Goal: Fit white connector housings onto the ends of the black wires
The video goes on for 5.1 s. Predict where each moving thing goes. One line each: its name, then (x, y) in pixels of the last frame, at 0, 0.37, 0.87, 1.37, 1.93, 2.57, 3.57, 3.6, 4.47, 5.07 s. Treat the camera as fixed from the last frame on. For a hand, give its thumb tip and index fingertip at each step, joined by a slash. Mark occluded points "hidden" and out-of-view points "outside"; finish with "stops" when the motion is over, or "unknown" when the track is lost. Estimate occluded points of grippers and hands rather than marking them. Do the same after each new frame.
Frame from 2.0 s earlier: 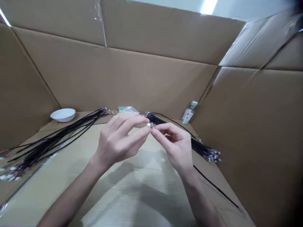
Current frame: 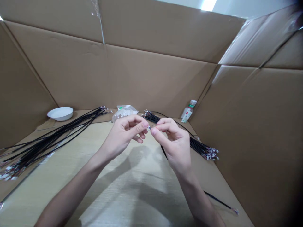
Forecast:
black cable with colored wire ends: (167, 158) (200, 185) (199, 179) (199, 179) (201, 185) (176, 167) (179, 172) (179, 172) (204, 186) (179, 172)
white connector housing: (148, 127) (149, 127) (153, 128) (150, 128) (148, 126) (149, 129) (151, 132) (151, 132) (151, 134) (149, 129)
left hand: (151, 122)/(149, 129) (151, 126)/(152, 125) (154, 128)/(155, 125) (152, 129)/(153, 125) (150, 127)/(151, 123) (151, 129)/(153, 125) (153, 132)/(156, 130) (153, 132)/(156, 130) (151, 133)/(155, 132) (151, 128)/(152, 126)
right hand: (152, 129)/(154, 133) (155, 128)/(155, 132) (159, 128)/(160, 134) (156, 129)/(155, 133) (152, 130)/(152, 131) (156, 132)/(158, 135) (155, 134)/(158, 140) (155, 134)/(158, 140) (156, 133)/(155, 139) (152, 132)/(153, 132)

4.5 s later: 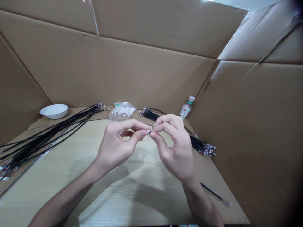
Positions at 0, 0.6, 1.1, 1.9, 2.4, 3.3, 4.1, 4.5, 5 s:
black cable with colored wire ends: (202, 184) (177, 170) (176, 172) (176, 177) (176, 179) (176, 183) (176, 174) (201, 185) (204, 187)
white connector housing: (148, 131) (146, 126) (144, 127) (146, 131) (145, 131) (146, 133) (143, 131) (145, 132) (145, 133)
left hand: (148, 130)/(152, 130) (148, 125)/(149, 122) (147, 127)/(149, 125) (148, 130)/(150, 130) (147, 129)/(150, 130) (147, 131)/(150, 131) (146, 130)/(147, 131) (148, 132)/(148, 133) (149, 132)/(146, 132)
right hand: (153, 131)/(152, 136) (149, 129)/(150, 129) (152, 130)/(154, 135) (150, 134)/(154, 141) (149, 133)/(153, 139) (156, 132)/(157, 141) (152, 131)/(149, 136) (155, 130)/(145, 135) (153, 131)/(145, 137)

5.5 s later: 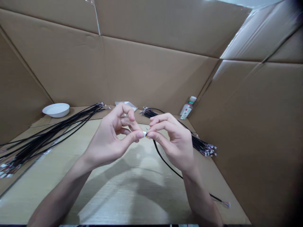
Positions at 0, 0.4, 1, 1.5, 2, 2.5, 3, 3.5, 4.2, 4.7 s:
black cable with colored wire ends: (176, 172) (178, 172) (200, 186) (194, 180) (207, 193) (180, 180) (207, 193) (175, 178) (169, 187) (167, 189)
white connector housing: (144, 134) (144, 131) (144, 134) (145, 135) (145, 132) (146, 133) (146, 135) (144, 130) (140, 129) (142, 132)
left hand: (145, 134)/(132, 123) (145, 133)/(130, 120) (144, 134)/(136, 127) (146, 134)/(135, 127) (148, 134)/(132, 121) (151, 138)/(135, 121) (151, 137)/(137, 125) (147, 130)/(139, 118) (143, 124)/(133, 140) (145, 126)/(129, 144)
right hand: (147, 133)/(149, 136) (150, 134)/(151, 137) (154, 131)/(151, 138) (153, 132)/(148, 139) (157, 129)/(154, 136) (155, 131)/(154, 136) (156, 131)/(152, 139) (149, 131)/(150, 130) (144, 135)/(141, 140) (145, 137)/(142, 143)

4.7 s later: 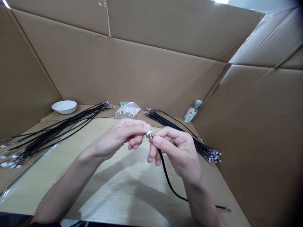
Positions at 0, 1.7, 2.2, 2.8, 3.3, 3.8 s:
black cable with colored wire ends: (174, 192) (194, 194) (194, 193) (191, 199) (188, 200) (183, 201)
white connector housing: (149, 133) (169, 119) (169, 119) (164, 123) (159, 125) (154, 127)
right hand: (152, 138)/(149, 143) (175, 127)/(176, 131) (174, 128)/(175, 133) (169, 131)/(170, 136) (164, 132)/(165, 135) (158, 132)/(158, 133)

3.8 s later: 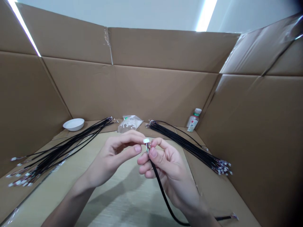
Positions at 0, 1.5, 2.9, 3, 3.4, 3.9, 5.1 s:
black cable with colored wire ends: (171, 212) (193, 183) (215, 210) (217, 209) (219, 207) (211, 197) (194, 189)
white connector housing: (146, 141) (139, 146) (145, 151) (147, 153) (150, 153) (146, 147) (144, 147)
left hand: (142, 147)/(150, 146) (137, 151)/(139, 156) (147, 150)/(146, 152) (148, 151)/(147, 153) (152, 152)/(151, 155) (149, 148)/(147, 150) (145, 147)/(145, 148)
right hand: (149, 146)/(151, 146) (145, 160)/(137, 151) (154, 152)/(153, 159) (153, 152)/(153, 160) (155, 154)/(155, 160) (150, 151)/(149, 151) (146, 146)/(149, 154)

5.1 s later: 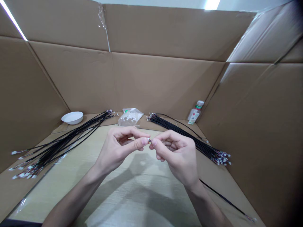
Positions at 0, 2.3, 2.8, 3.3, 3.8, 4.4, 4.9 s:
black cable with colored wire ends: hidden hidden hidden (195, 121) (190, 111) (191, 136) (185, 157)
right hand: (151, 139)/(153, 147) (173, 129)/(176, 125) (177, 129)/(179, 126) (179, 109)/(182, 106) (180, 102)/(183, 101) (193, 137)/(192, 146) (189, 164)/(192, 172)

